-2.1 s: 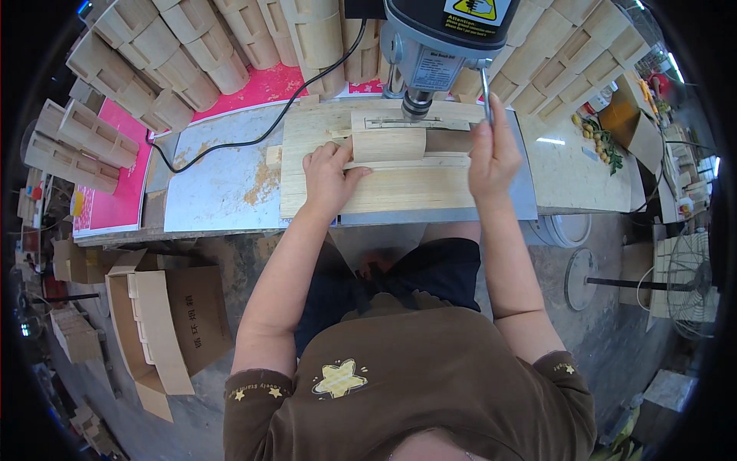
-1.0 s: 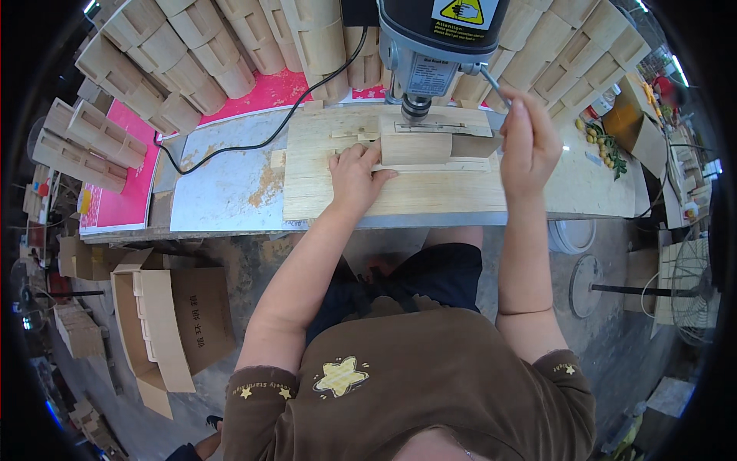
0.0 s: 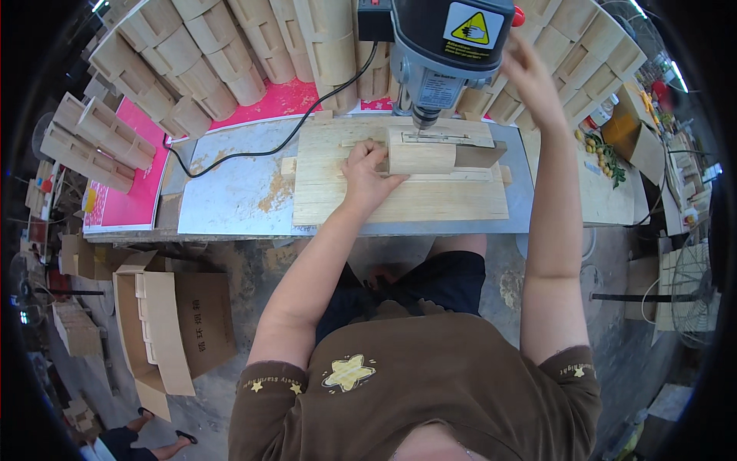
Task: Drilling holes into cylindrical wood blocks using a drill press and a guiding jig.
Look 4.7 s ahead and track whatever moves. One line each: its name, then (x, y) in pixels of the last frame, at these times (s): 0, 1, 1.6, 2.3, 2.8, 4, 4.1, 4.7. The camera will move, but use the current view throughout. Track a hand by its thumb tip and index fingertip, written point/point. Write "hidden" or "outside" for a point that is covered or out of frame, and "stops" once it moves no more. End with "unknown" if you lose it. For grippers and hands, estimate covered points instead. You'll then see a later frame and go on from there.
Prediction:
slotted cylindrical wood block: (421, 154) (200, 204) (67, 140) (77, 97) stops
slotted cylindrical wood block: (191, 116) (191, 116) (191, 116) (191, 116) (191, 116) (192, 113) (190, 114) (220, 152)
wooden guiding jig: (466, 158) (424, 198) (433, 206) (435, 213) (437, 214) (425, 207) stops
left hand: (403, 179)/(391, 155) (217, 216)/(191, 210) (87, 138)/(74, 150) (88, 97)/(75, 115) (86, 99)/(74, 117) (210, 116)/(183, 130) (209, 114)/(183, 128) (199, 151)/(197, 139)
right hand: (494, 55)/(492, 48) (468, 199)/(469, 185) (476, 211)/(478, 199) (478, 221)/(483, 211) (478, 221)/(483, 211) (470, 218)/(475, 207) stops

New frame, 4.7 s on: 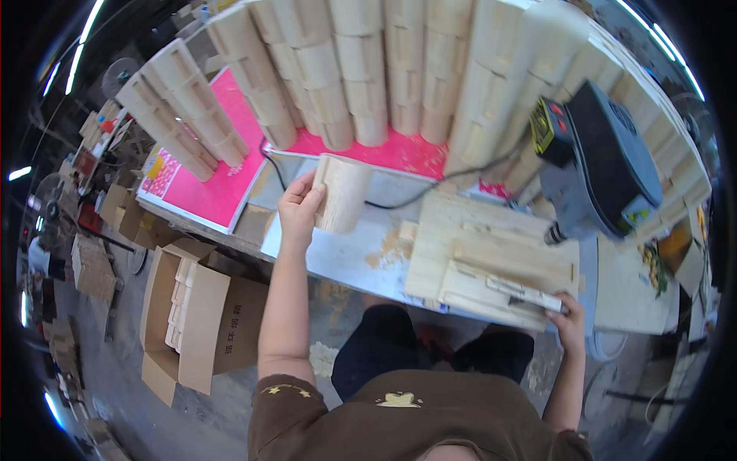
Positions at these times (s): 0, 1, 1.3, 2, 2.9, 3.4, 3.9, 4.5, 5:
slotted cylindrical wood block: (340, 194) (464, 289) (467, 289) (493, 288) (503, 242) (500, 243) (497, 244) (509, 246) (517, 249)
wooden guiding jig: (507, 295) (523, 296) (525, 298) (528, 295) (538, 254) (536, 254) (533, 255) (544, 256) (550, 259)
drill press feed lever with red knob: hidden hidden hidden hidden (626, 164) (620, 158) (591, 223) (613, 185) (598, 217)
left hand: (317, 184)/(313, 169) (480, 252)/(476, 247) (454, 225)/(465, 225) (455, 239)/(461, 223) (477, 268)/(478, 236) (473, 266)/(474, 244) (472, 267)/(473, 238) (481, 268)/(484, 238) (493, 269)/(490, 247)
right hand: (547, 316)/(550, 302) (555, 291)/(556, 277) (555, 296)/(556, 282) (540, 297)/(544, 280) (554, 259)/(566, 236) (634, 138)/(623, 150) (594, 255)/(599, 238) (640, 172)/(634, 177) (618, 238)/(615, 242)

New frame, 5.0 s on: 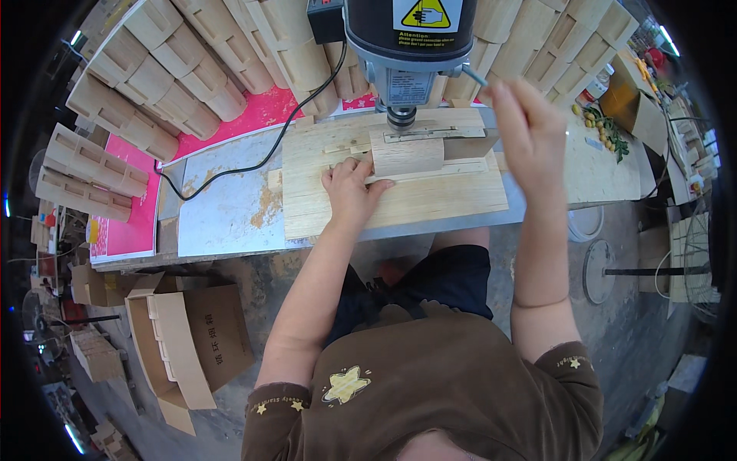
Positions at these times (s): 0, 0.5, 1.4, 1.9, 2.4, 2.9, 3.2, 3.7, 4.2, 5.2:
slotted cylindrical wood block: (408, 152) (408, 152) (369, 184) (337, 227) (393, 208) (404, 151) (387, 153) (385, 155) (385, 154) (409, 152)
wooden guiding jig: (454, 150) (453, 150) (437, 186) (421, 213) (441, 205) (445, 150) (433, 149) (433, 151) (433, 152) (455, 149)
drill press feed lever with red knob: (477, 78) (473, 99) hidden hidden hidden (495, 15) (495, 15) (489, 20) (473, 98) (480, 74)
left hand: (389, 183)/(376, 161) (390, 185)/(375, 156) (345, 217)/(333, 194) (305, 216)/(311, 228) (382, 235)/(365, 215) (391, 197)/(366, 158) (370, 187)/(356, 156) (367, 188)/(355, 162) (367, 189)/(357, 160) (388, 184)/(376, 156)
right hand: (494, 85)/(495, 92) (475, 124)/(473, 119) (468, 180)/(466, 162) (456, 202)/(455, 185) (451, 202)/(450, 181) (454, 151)/(458, 128) (448, 136)/(451, 111) outside (470, 127)/(476, 102) (501, 70)/(493, 78)

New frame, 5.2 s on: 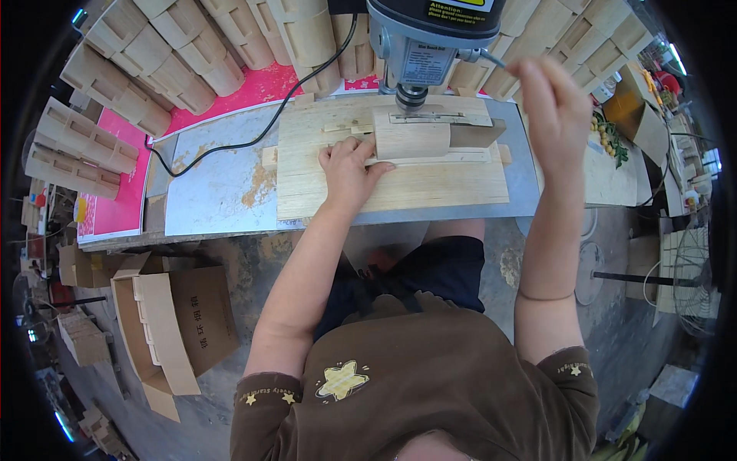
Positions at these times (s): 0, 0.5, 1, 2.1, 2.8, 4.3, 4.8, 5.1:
slotted cylindrical wood block: (412, 136) (412, 137) (414, 135) (326, 212) (410, 148) (388, 136) (419, 136) (413, 135)
wooden guiding jig: (459, 137) (458, 138) (463, 137) (414, 199) (455, 154) (438, 139) (468, 139) (461, 137)
drill press feed lever with red knob: (497, 62) (484, 88) (499, 23) hidden hidden (486, 79) (507, 27) (510, 43)
left hand: (388, 168)/(378, 138) (390, 168)/(380, 139) (398, 164)/(385, 139) (298, 201)/(297, 215) (390, 201)/(368, 151) (368, 171)/(356, 137) (393, 167)/(382, 132) (393, 170)/(380, 135)
right hand: (523, 59)/(512, 68) (482, 122)/(479, 111) outside (450, 187)/(449, 168) (466, 155)/(473, 118) (475, 119)/(472, 98) outside (531, 10)/(527, 23)

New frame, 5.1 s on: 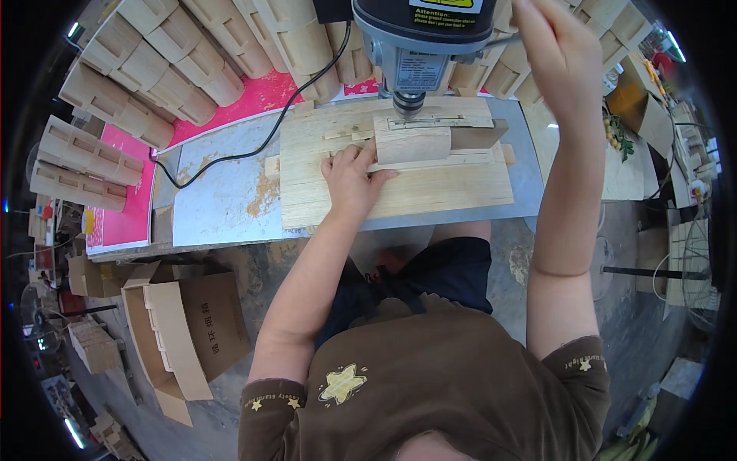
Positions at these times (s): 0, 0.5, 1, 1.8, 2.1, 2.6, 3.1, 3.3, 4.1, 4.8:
slotted cylindrical wood block: (412, 139) (413, 140) (407, 139) (302, 174) (207, 202) (221, 199) (128, 211) (128, 201) (120, 196) (120, 196)
slotted cylindrical wood block: (83, 85) (83, 85) (83, 85) (83, 85) (83, 85) (83, 85) (83, 85) (83, 85) (83, 85) (78, 101)
wooden guiding jig: (461, 138) (458, 140) (456, 139) (431, 182) (414, 196) (422, 197) (435, 198) (441, 196) (433, 198) (420, 201)
drill press feed lever with red knob: (503, 41) (480, 88) (491, 17) hidden hidden hidden hidden hidden hidden hidden
left hand: (394, 175)/(379, 141) (392, 174)/(378, 141) (389, 177)/(372, 143) (293, 205)/(277, 173) (207, 216)/(188, 200) (234, 220)/(206, 213) (142, 213)/(130, 221) (141, 203)/(130, 212) (96, 88)/(68, 115) (104, 107)/(69, 111)
right hand: (522, 6)/(518, 20) (471, 125)/(469, 116) outside (476, 180)/(475, 164) (463, 193)/(460, 177) (469, 198)/(469, 179) (481, 205)/(484, 189) (483, 211)/(487, 195) (477, 213)/(482, 197) (465, 213)/(466, 195)

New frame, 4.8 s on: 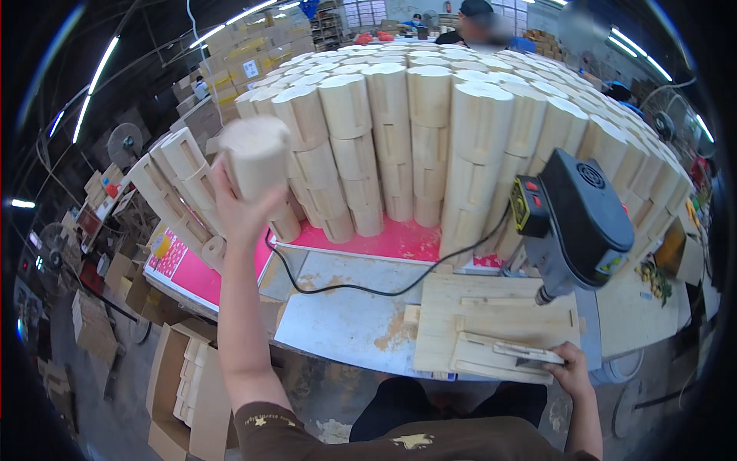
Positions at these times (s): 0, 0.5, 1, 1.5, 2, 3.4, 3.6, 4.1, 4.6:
slotted cylindrical wood block: (256, 158) (467, 351) (502, 347) (507, 336) (502, 306) (491, 310) (491, 307) (514, 313) (515, 308)
wooden guiding jig: (514, 358) (519, 342) (531, 343) (542, 338) (536, 311) (525, 312) (524, 311) (547, 317) (547, 311)
drill press feed lever with red knob: hidden (614, 240) (614, 240) (614, 240) (614, 240) (582, 286) (590, 289) (607, 242) (594, 289)
left hand: (283, 186)/(232, 155) (445, 374)/(463, 326) (483, 368)/(500, 322) (488, 368)/(481, 338) (483, 332)/(479, 306) (470, 336)/(469, 314) (470, 334)/(470, 315) (491, 337)/(488, 314) (493, 334)/(492, 309)
right hand: (545, 369)/(549, 355) (553, 339)/(554, 325) (550, 339)/(550, 325) (550, 339)/(576, 314) (545, 312)/(568, 285) (563, 310)/(565, 301) (572, 307)/(574, 301) (608, 197)/(600, 207) (581, 305)/(578, 303)

